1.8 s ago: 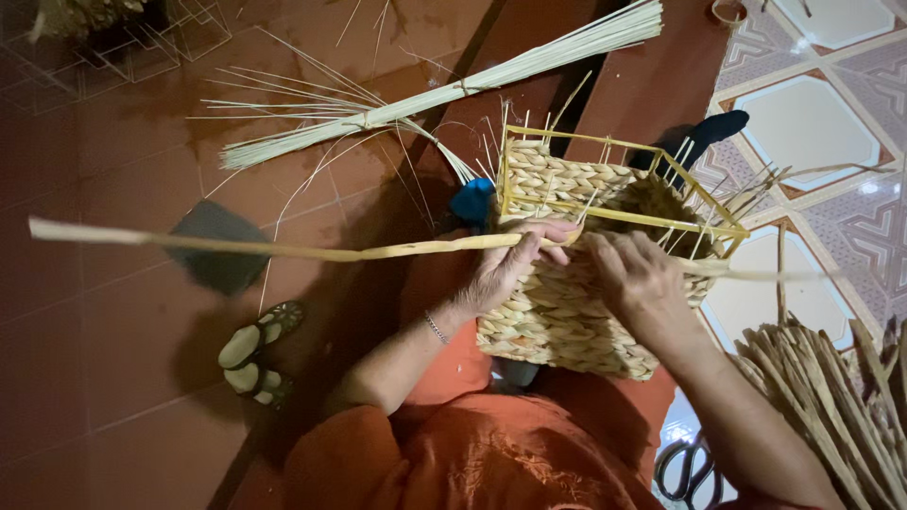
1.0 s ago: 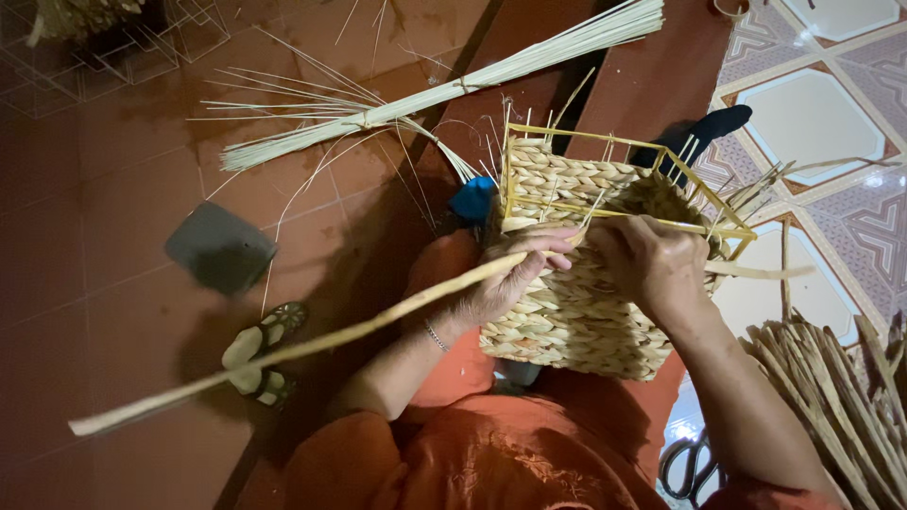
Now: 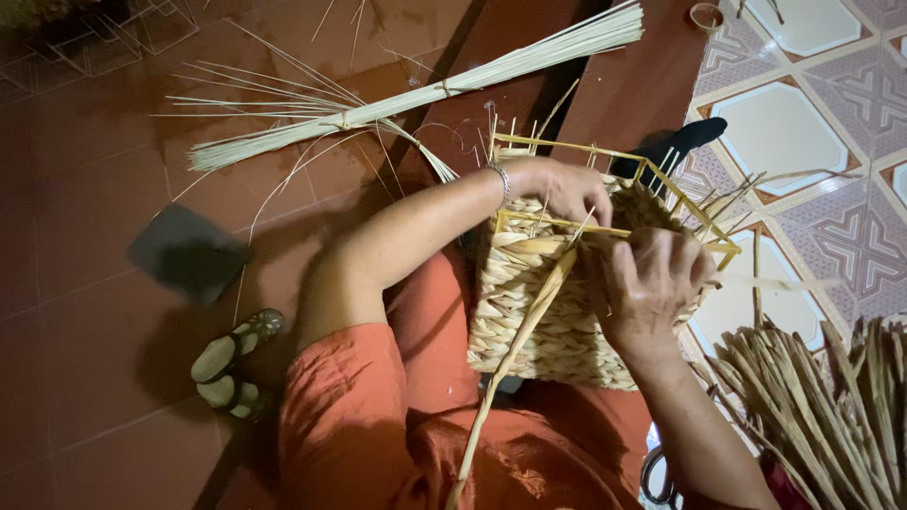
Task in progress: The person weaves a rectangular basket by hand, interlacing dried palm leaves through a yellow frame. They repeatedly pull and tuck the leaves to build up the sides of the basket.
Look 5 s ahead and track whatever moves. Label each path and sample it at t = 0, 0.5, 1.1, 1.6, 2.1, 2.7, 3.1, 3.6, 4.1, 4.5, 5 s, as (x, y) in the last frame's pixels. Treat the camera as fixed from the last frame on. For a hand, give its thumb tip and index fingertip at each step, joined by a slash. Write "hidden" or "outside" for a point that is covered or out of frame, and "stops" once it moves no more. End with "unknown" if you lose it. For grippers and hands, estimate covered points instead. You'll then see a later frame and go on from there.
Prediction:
woven basket with yellow frame: (588, 269) (596, 268) (593, 258) (598, 263) (600, 265) (595, 266) (593, 259) (597, 259) (600, 258) (596, 253) (582, 252)
long dried palm leaf strand: (503, 368) (503, 368) (503, 368) (503, 368) (503, 368) (503, 368) (503, 368) (503, 368) (503, 368) (478, 393) (449, 366)
shorter pale palm leaf strand: (751, 280) (694, 259) (496, 153) (476, 170) (489, 190) (549, 226) (464, 215) (454, 261) (453, 268) (445, 297) (440, 247)
left hand: (593, 236)/(601, 229) (603, 225)/(618, 223) (536, 181)/(533, 181) (505, 244)/(510, 229) (519, 221)/(521, 223) (560, 241)/(587, 242) (595, 280)/(584, 265) (547, 279)/(558, 254) (546, 272)/(565, 238) (539, 300)/(551, 274) (518, 249)/(515, 242)
right hand: (602, 253)/(618, 253) (578, 279)/(593, 235) (572, 299)/(581, 240) (572, 293)/(578, 239) (582, 280)/(576, 232) (607, 247)/(582, 253) (582, 258)/(575, 259) (599, 239)/(593, 263) (573, 248)/(572, 238) (556, 248)/(554, 230) (560, 253)/(547, 223)

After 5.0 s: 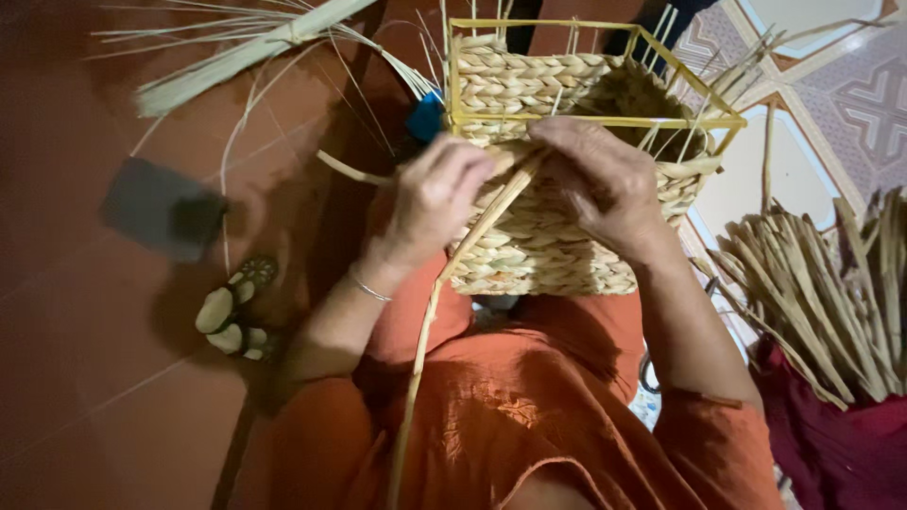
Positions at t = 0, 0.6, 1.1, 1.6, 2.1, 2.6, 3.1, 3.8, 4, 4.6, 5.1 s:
woven basket with yellow frame: (574, 163) (571, 164) (553, 166) (552, 171) (569, 174) (591, 169) (575, 178) stops
long dried palm leaf strand: (431, 312) (437, 318) (478, 320) stops
shorter pale palm leaf strand: (404, 178) (406, 167) (376, 187) (421, 168) (394, 194) (412, 195) (405, 160) stops
wide tan palm leaf strand: hidden hidden hidden (759, 267) (737, 244) (550, 233) (543, 218) (538, 228) (527, 231) (526, 220) (501, 217)
left hand: (498, 169)/(493, 162) (493, 167)/(484, 150) (448, 164)/(446, 159) (424, 172)/(413, 175) (451, 167)/(448, 173) (471, 173)/(477, 129) (479, 199)/(492, 170) (476, 217)/(491, 187) (471, 221)/(487, 192) (489, 236)/(485, 226) (494, 238)/(493, 192)
right hand: (546, 168)/(527, 133) (533, 175)/(523, 144) (629, 238)/(620, 224) (768, 280)/(777, 270) (749, 263)/(759, 265) (552, 244)/(556, 230) (550, 230)/(538, 211) (550, 232)/(558, 252) (536, 250)/(540, 252) (556, 214)/(561, 231) (523, 210)/(513, 202)

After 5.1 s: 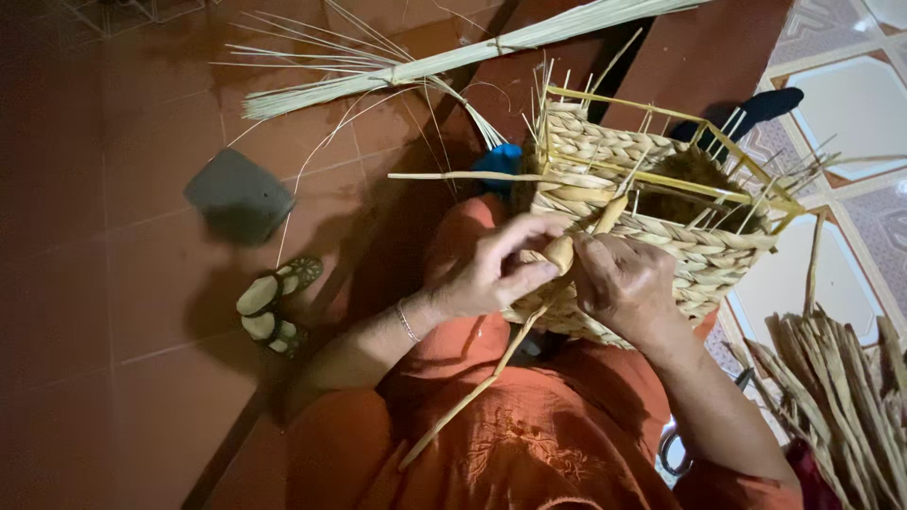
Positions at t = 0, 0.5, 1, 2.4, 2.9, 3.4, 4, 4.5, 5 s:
wide tan palm leaf strand: (563, 252) (559, 243) (552, 230) (556, 253) (557, 256) (549, 260) (537, 255) (528, 261) (528, 268)
left hand: (554, 270)/(561, 228) (547, 250)/(550, 235) (503, 221)/(512, 203) (525, 270)/(517, 261) (498, 242)/(504, 230) (511, 270)/(507, 264) (464, 209)/(449, 198) (489, 224)/(498, 211) (499, 239)/(512, 232)
right hand: (582, 251)/(576, 242) (568, 257)/(566, 241) (579, 248)/(583, 231) (579, 254)/(578, 244) (581, 269)/(576, 256) (571, 272)/(572, 253) (584, 274)/(583, 295) (547, 287)/(553, 276) (539, 286)/(552, 287)

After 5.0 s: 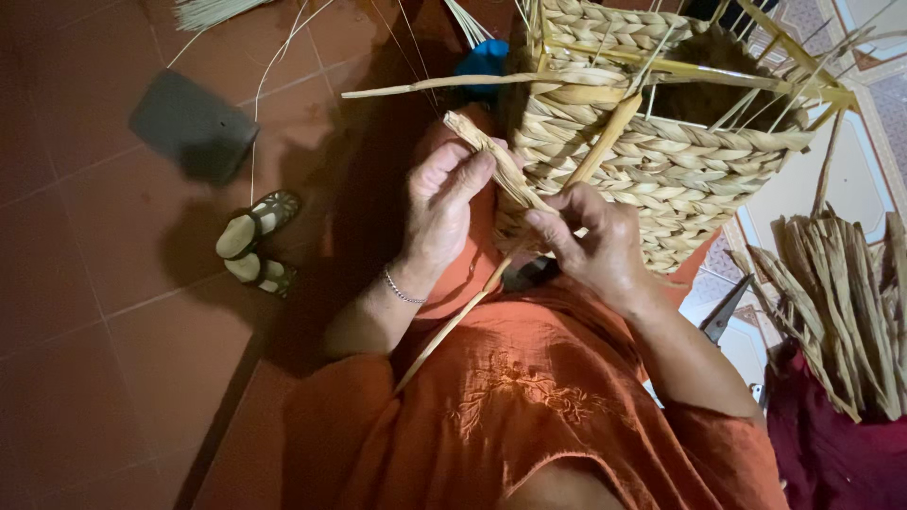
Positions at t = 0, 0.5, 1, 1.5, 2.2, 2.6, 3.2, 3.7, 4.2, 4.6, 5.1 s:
woven basket with yellow frame: (655, 130) (655, 130) (655, 130) (653, 130) (647, 130) (650, 133) (657, 138) (682, 131) (678, 140) (683, 139) (684, 130)
long dried palm leaf strand: (506, 262) (506, 262) (506, 262) (506, 262) (506, 262) (506, 262) (506, 262) (522, 237) (523, 218) (449, 118) (527, 36)
shorter pale palm leaf strand: (475, 79) (475, 79) (475, 79) (475, 79) (475, 79) (475, 79) (475, 79) (475, 79) (473, 111) (495, 179) (513, 126)
wide tan palm leaf strand: (522, 191) (506, 206) (277, 201) (568, 78) (574, 86) (632, 101) (442, 132) (570, 128) (557, 144) (547, 155) (536, 168)
left hand: (487, 159)/(502, 149) (452, 121)/(476, 132) (159, 108)/(164, 111) (535, 125)/(548, 80) (554, 119)/(551, 71) (561, 121)/(596, 78) (587, 104)/(595, 85) (581, 164)/(609, 140) (597, 111)/(609, 80) (582, 155)/(590, 146) (537, 97)/(540, 60)
right hand: (534, 212)/(548, 212) (512, 232)/(513, 244) (682, 124)/(683, 129) (681, 86)/(673, 79) (630, 106)/(634, 75) unknown

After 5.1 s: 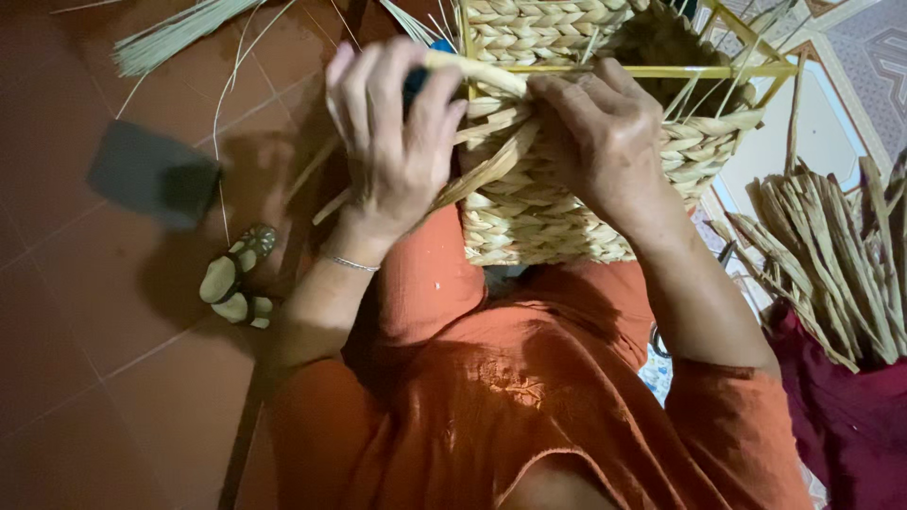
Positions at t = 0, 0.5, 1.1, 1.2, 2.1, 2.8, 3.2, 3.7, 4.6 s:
long dried palm leaf strand: (425, 60) (379, 160) (377, 129) (405, 127) (359, 142) (390, 138) (368, 202) (412, 179) (409, 165)
shorter pale palm leaf strand: (425, 149) (511, 122) (442, 192) (437, 190) (454, 151) (397, 199) (407, 199) (418, 200) (412, 190)
wide tan palm leaf strand: (475, 177) (419, 253) (439, 234) (439, 233) (473, 176) (388, 164) (518, 169) (501, 142) (408, 84)
left hand: (462, 109)/(452, 75) (509, 132)/(514, 108) (463, 121)/(450, 80) (462, 119)/(451, 110) (462, 197)/(465, 162) (388, 88)/(364, 42) (500, 178)/(507, 133) (483, 86)/(499, 81) (333, 69)/(338, 72)
right hand: (538, 113)/(542, 87) (561, 86)/(566, 81) (518, 113)/(532, 106) (526, 91)/(546, 106) (535, 108)/(518, 80) (539, 145)/(536, 123) (526, 137)/(514, 79) (513, 144)/(496, 83) (527, 123)/(551, 104)

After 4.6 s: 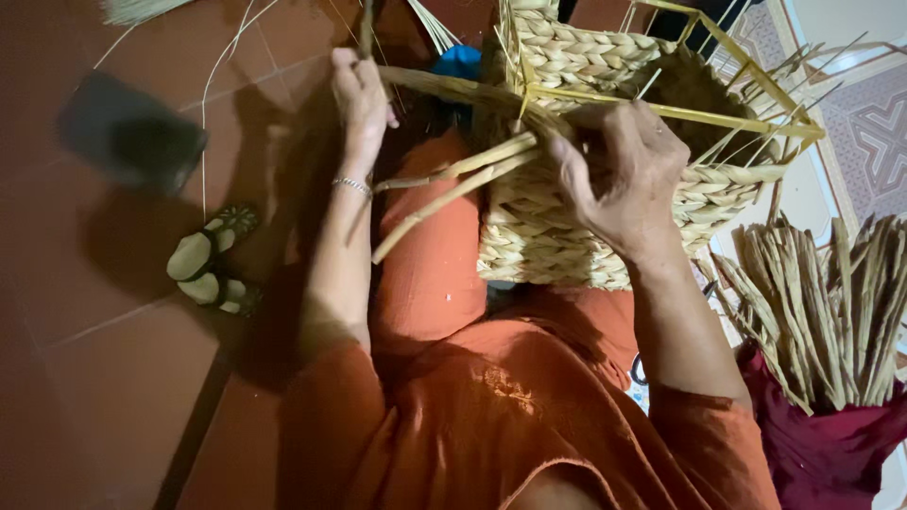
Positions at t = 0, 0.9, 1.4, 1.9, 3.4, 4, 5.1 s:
woven basket with yellow frame: (631, 149) (635, 145) (624, 144) (627, 140) (577, 106) (594, 153) (603, 152)
long dried palm leaf strand: (446, 173) (446, 173) (446, 173) (366, 206) (523, 25) (600, 92) (810, 123)
shorter pale palm leaf strand: (446, 198) (446, 198) (446, 198) (414, 127) (757, 12) (717, 110) (547, 16)
wide tan palm leaf strand: (432, 85) (510, 102) (469, 118) (498, 108) (610, 175) (619, 266) (640, 249)
left hand: (360, 56)/(364, 60) (513, 98)/(507, 82) (486, 154)/(497, 83) (481, 132)/(493, 97) (480, 137)/(441, 54) (482, 200)/(456, 139) (713, 154)/(732, 141)
right hand: (568, 143)/(597, 129) (617, 104)/(619, 101) (648, 111)/(655, 87) (544, 126)/(541, 91) (780, 65)/(819, 101) (747, 160)/(762, 151) (750, 151)/(760, 148)

